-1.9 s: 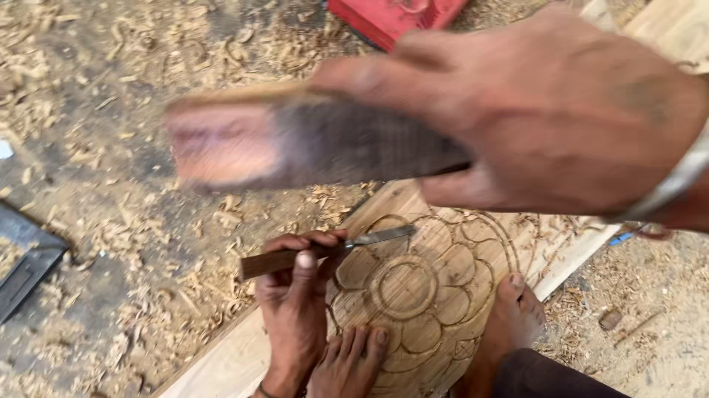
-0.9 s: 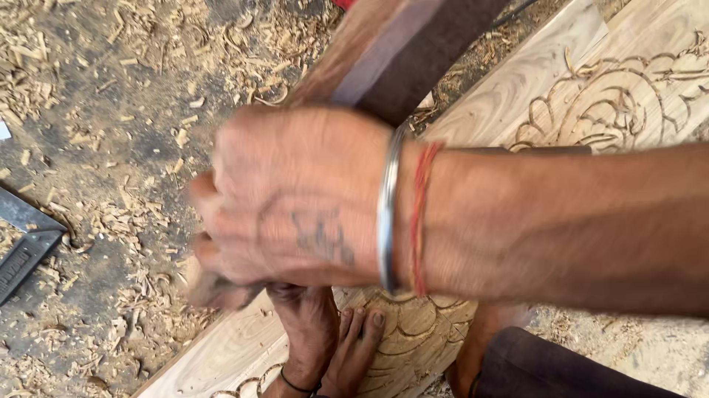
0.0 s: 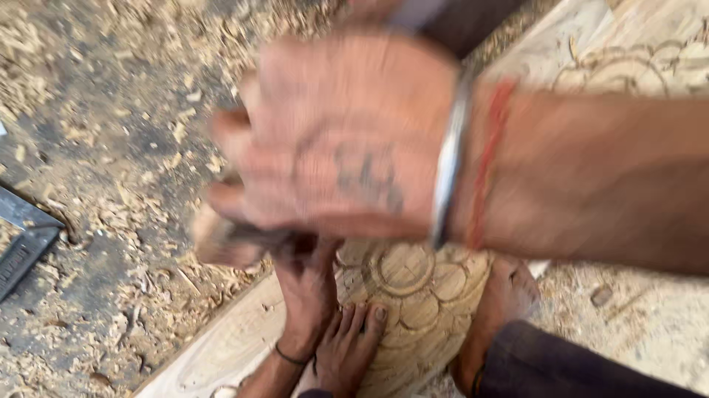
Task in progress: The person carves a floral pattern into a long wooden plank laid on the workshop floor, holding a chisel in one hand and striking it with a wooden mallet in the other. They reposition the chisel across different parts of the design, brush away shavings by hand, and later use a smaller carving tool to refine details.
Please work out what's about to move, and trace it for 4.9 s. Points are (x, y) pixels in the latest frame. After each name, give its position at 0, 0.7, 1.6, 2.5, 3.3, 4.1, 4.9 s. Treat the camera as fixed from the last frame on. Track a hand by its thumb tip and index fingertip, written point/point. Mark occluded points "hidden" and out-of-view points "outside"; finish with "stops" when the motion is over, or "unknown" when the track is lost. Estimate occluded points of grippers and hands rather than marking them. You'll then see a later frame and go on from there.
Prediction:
narrow chisel with brown wooden handle: hidden (354, 201) (361, 172) (389, 135) (392, 126) (389, 126) (547, 264)
flat dark wooden mallet: (338, 122) (348, 102) (389, 71) (388, 19) (398, 17) (442, 29) (683, 279)
left hand: (333, 229)/(335, 237) (343, 197)/(350, 196) (359, 163)/(362, 158) (400, 124)/(396, 122) (397, 105)/(398, 113) (397, 105)/(390, 105) (566, 293)/(560, 272)
right hand: (379, 316)/(362, 296) (383, 323)/(359, 297) (378, 320)/(356, 293) (377, 323)/(350, 305) (371, 325)/(352, 307) (369, 330)/(353, 311) (347, 335)/(338, 315)

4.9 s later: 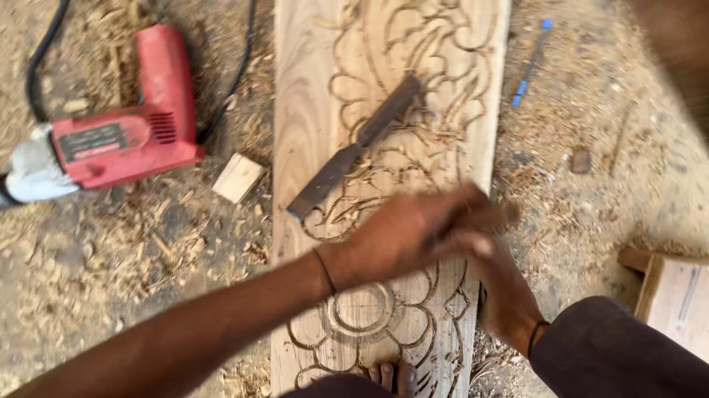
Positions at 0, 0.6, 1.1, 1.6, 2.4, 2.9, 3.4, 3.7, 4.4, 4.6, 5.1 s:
narrow chisel with brown wooden handle: (460, 224) (425, 318) (404, 334) (408, 337) (407, 329) (415, 324) (428, 304) (430, 313) (413, 330) (412, 331) (417, 322)
flat dark wooden mallet: (678, 50) (566, 260) (494, 395) outside outside (513, 394) (561, 381) (629, 343) outside outside outside
left hand: (485, 249)/(484, 216) (455, 376)/(448, 352) (433, 386)/(441, 369) (436, 382)/(443, 368) (438, 368)/(445, 360) (457, 363)/(440, 348) (477, 338)/(460, 328) (475, 350)/(459, 338) (445, 370)/(440, 357) (438, 372)/(434, 359) (453, 350)/(442, 348)
right hand: (417, 339)/(398, 329) (413, 353)/(403, 341) (530, 397)/(517, 371) outside/(512, 385) (470, 373)/(459, 352) (401, 357)/(387, 343) (405, 358)/(395, 344) (406, 352)/(395, 341) (396, 357)/(391, 358) (400, 355)/(392, 359) (401, 359)/(392, 354)

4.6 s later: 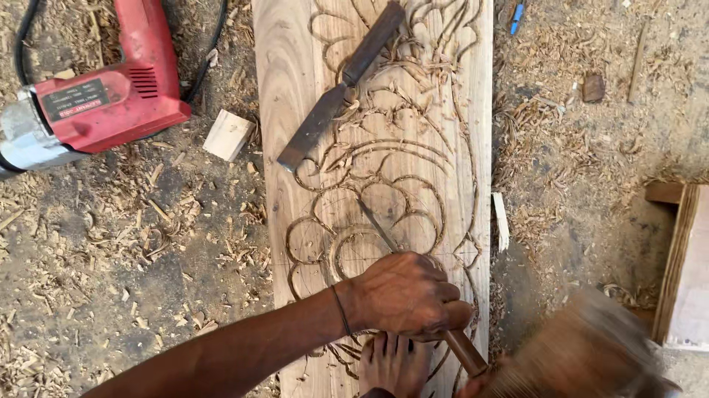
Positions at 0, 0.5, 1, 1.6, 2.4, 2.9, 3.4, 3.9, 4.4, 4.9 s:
narrow chisel with brown wooden handle: (422, 287) (427, 279) (437, 267) (452, 248) (458, 254) (461, 240) (460, 236) (464, 234) (455, 230) (474, 235)
flat dark wooden mallet: (565, 365) (562, 363) (557, 358) (582, 341) (581, 336) (599, 329) (580, 322) (618, 328) (571, 322) (605, 307)
left hand: (453, 327)/(448, 314) (468, 304)/(456, 303) (484, 292)/(471, 284) (505, 264)/(493, 258) (510, 266)/(503, 262) (510, 250)/(511, 240) (507, 246)/(502, 241) (506, 251)/(501, 247) (500, 244)/(498, 237) (517, 244)/(515, 238)
right hand: (417, 326)/(409, 330) (419, 329)/(409, 324) (424, 332)/(403, 327) (425, 328)/(406, 327) (428, 322)/(413, 331) (430, 325)/(414, 333) (429, 330)/(409, 322) (434, 329)/(410, 328) (585, 323)/(524, 334) (623, 320)/(547, 320)

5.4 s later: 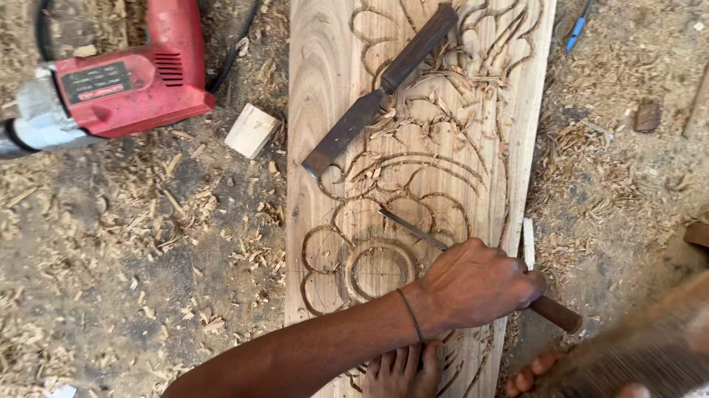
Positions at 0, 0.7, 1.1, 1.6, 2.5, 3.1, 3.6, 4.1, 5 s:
narrow chisel with brown wooden handle: (480, 269) (485, 248) (485, 241) (486, 222) (489, 196) (345, 151) (301, 166) (299, 187) (310, 259)
flat dark wooden mallet: (626, 359) (611, 343) (608, 337) (618, 320) (635, 307) (518, 327) (522, 325) (691, 256) (445, 49)
left hand: (517, 285)/(513, 280) (528, 259)/(533, 256) (528, 252)/(529, 249) (535, 227)/(532, 227) (536, 191)/(524, 183) (359, 119)/(372, 151) (306, 120)/(327, 159) (253, 169)/(288, 158) (315, 256)/(300, 253)
right hand: (622, 372)/(533, 365) (626, 347)/(559, 344) (621, 329)/(595, 311) (655, 304)/(597, 303) (645, 284)/(611, 290) (487, 325)/(531, 293) (493, 319)/(532, 282) (605, 253)/(640, 214) (403, 106)/(422, 55)

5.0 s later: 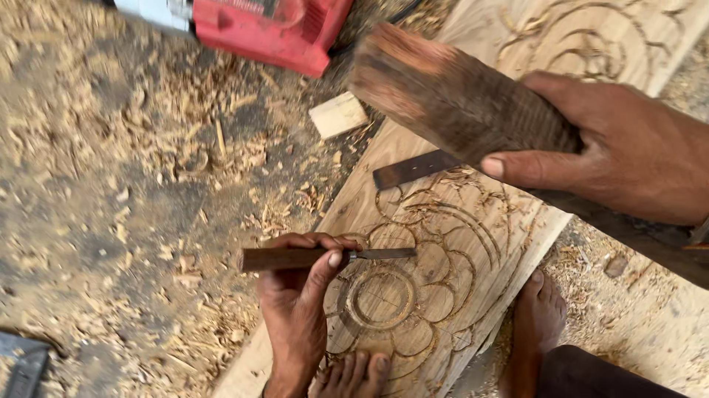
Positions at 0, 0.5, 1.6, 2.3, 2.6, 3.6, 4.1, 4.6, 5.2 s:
narrow chisel with brown wooden handle: (329, 258) (345, 301) (355, 312) hidden hidden (352, 299) (349, 293) (351, 292) (349, 269)
flat dark wooden mallet: (543, 149) (367, 153) (360, 191) (328, 233) (291, 282) (357, 132) (304, 227) (324, 169) (339, 102)
left hand: (336, 257)/(320, 247) (355, 308)/(330, 293) (362, 313)/(367, 300) (379, 319)/(383, 320) (376, 307)/(384, 301) (361, 297)/(365, 293) (361, 291)/(361, 289) (356, 288)/(357, 287) (357, 267)/(356, 266)
right hand: (490, 174)/(511, 138) (360, 236)/(315, 132) (535, 243)/(550, 230) (373, 315)/(330, 304) (234, 390)/outside (557, 243)/(564, 239) (314, 259)/(254, 290) (499, 243)/(495, 226) (552, 244)/(558, 240)

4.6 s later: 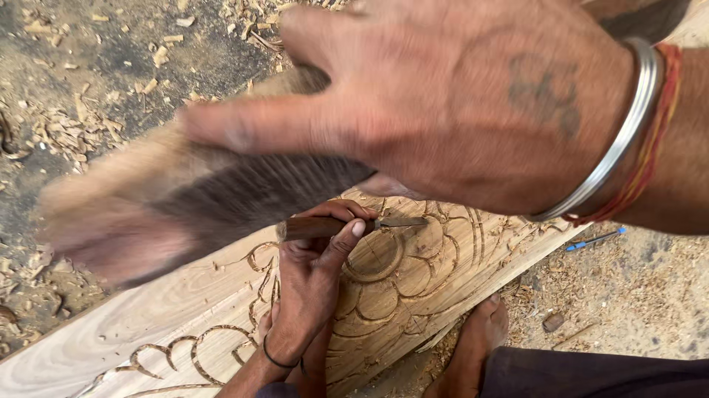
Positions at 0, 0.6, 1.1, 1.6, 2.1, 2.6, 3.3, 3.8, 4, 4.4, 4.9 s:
narrow chisel with brown wooden handle: (352, 227) (361, 204) (374, 185) (370, 175) (371, 182) (371, 180) (387, 161) (396, 150) (398, 150) (387, 155) (388, 147)
flat dark wooden mallet: (354, 127) (374, 94) (400, 65) (426, 49) (407, 65) (400, 39) (435, 40) (453, 19) (458, 10) (441, 20) (401, 13)
left hand: (359, 225)/(361, 224) (370, 205)/(370, 204) (379, 180)/(380, 177) (378, 170)/(379, 169) (373, 176)/(376, 176) (377, 174)/(379, 174) (392, 153)/(391, 153) (405, 141)/(401, 138) (401, 138)/(400, 135) (388, 146)/(393, 144) (389, 138)/(394, 138)
right hand: (480, 256)/(477, 245) (497, 296)/(499, 298) (495, 294)/(497, 299) (493, 294)/(497, 297) (493, 292)/(496, 296) (490, 292)/(496, 294) (489, 292)/(486, 295) (486, 292)/(487, 295) (486, 293)/(488, 296) (482, 295)/(484, 298) (472, 294)/(474, 295)

